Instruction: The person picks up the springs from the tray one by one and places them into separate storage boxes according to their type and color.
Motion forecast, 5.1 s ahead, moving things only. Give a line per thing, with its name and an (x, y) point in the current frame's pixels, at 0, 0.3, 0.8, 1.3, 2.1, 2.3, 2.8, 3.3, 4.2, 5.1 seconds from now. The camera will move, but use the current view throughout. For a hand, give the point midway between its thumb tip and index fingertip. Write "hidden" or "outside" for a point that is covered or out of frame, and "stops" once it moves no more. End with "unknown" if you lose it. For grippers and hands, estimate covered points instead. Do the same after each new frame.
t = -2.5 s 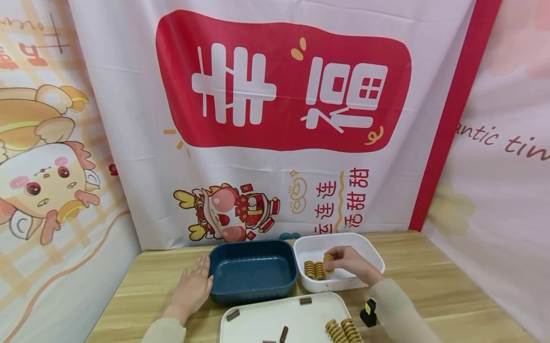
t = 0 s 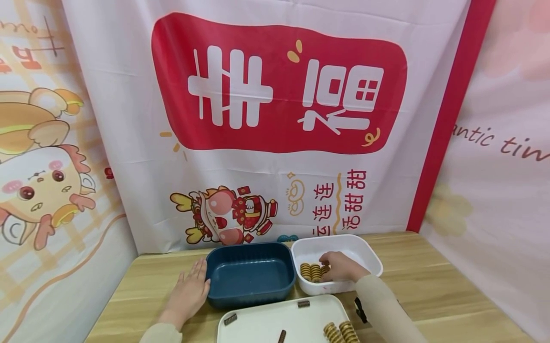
right hand: (316, 271) (318, 270) (314, 276) (316, 312) (323, 336) (321, 338) stops

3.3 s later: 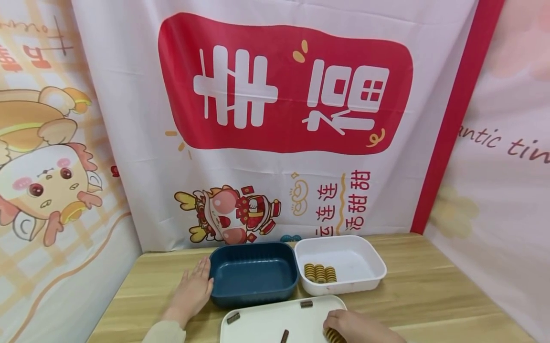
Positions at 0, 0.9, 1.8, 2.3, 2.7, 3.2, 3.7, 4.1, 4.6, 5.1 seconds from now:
yellow coil spring: (334, 336) (335, 336) (334, 333) (330, 331) (326, 327) (326, 322) (326, 318) (327, 306) (329, 271) (334, 255)
right hand: outside outside (321, 342) (321, 334) (319, 329) (316, 317) (315, 311) (319, 298) (324, 264) (329, 250)

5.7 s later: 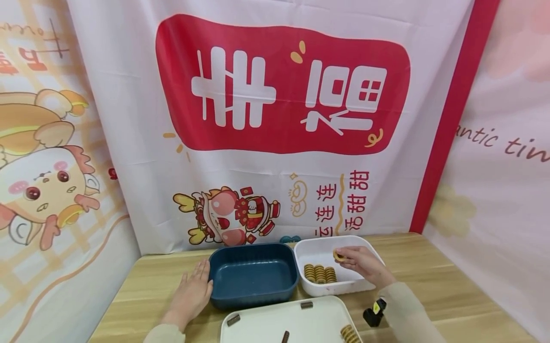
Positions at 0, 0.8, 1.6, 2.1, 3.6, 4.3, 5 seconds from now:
yellow coil spring: (341, 256) (339, 272) (334, 272) (335, 273) (341, 275) stops
right hand: (331, 252) (332, 274) (328, 276) (328, 277) (330, 277) (333, 314) (336, 338)

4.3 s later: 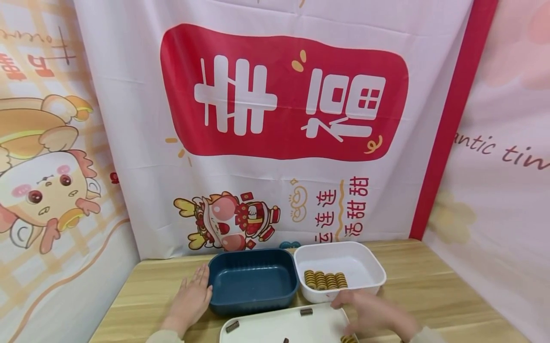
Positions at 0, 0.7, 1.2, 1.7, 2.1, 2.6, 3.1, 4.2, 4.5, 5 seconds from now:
yellow coil spring: (349, 339) (349, 339) (349, 339) (346, 341) (346, 341) (345, 340) (340, 338) (327, 334) (326, 332) (326, 325)
right hand: (333, 320) outside outside outside outside outside outside (317, 335) (316, 330) (317, 321)

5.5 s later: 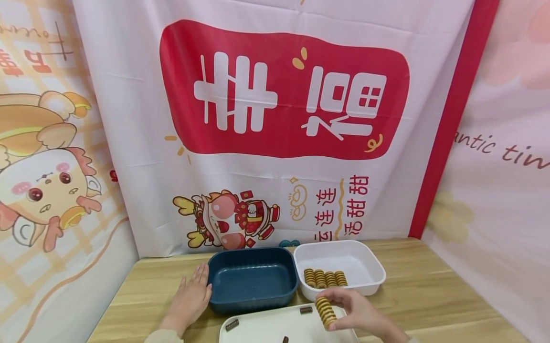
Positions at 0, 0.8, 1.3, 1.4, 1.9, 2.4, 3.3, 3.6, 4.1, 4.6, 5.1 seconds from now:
yellow coil spring: (327, 313) (329, 298) (331, 290) (332, 289) (333, 282) (333, 276) (344, 264) (347, 269) (349, 273) (345, 276) (343, 275)
right hand: (319, 310) (322, 296) (325, 287) (326, 285) (326, 279) (327, 275) (335, 264) (337, 269) (341, 276) (340, 280) (335, 278)

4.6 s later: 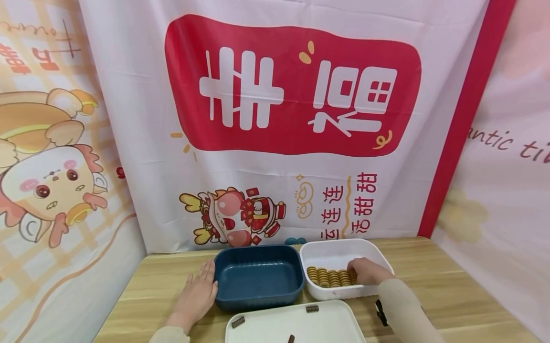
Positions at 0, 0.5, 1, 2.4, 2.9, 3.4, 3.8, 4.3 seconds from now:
yellow coil spring: (352, 276) (351, 275) (368, 279) (368, 279) (368, 279) (368, 279) (368, 279) hidden
left hand: (213, 271) (213, 271) (213, 271) (218, 267) (238, 312) (240, 332) stops
right hand: (347, 279) (342, 277) (354, 251) (363, 258) stops

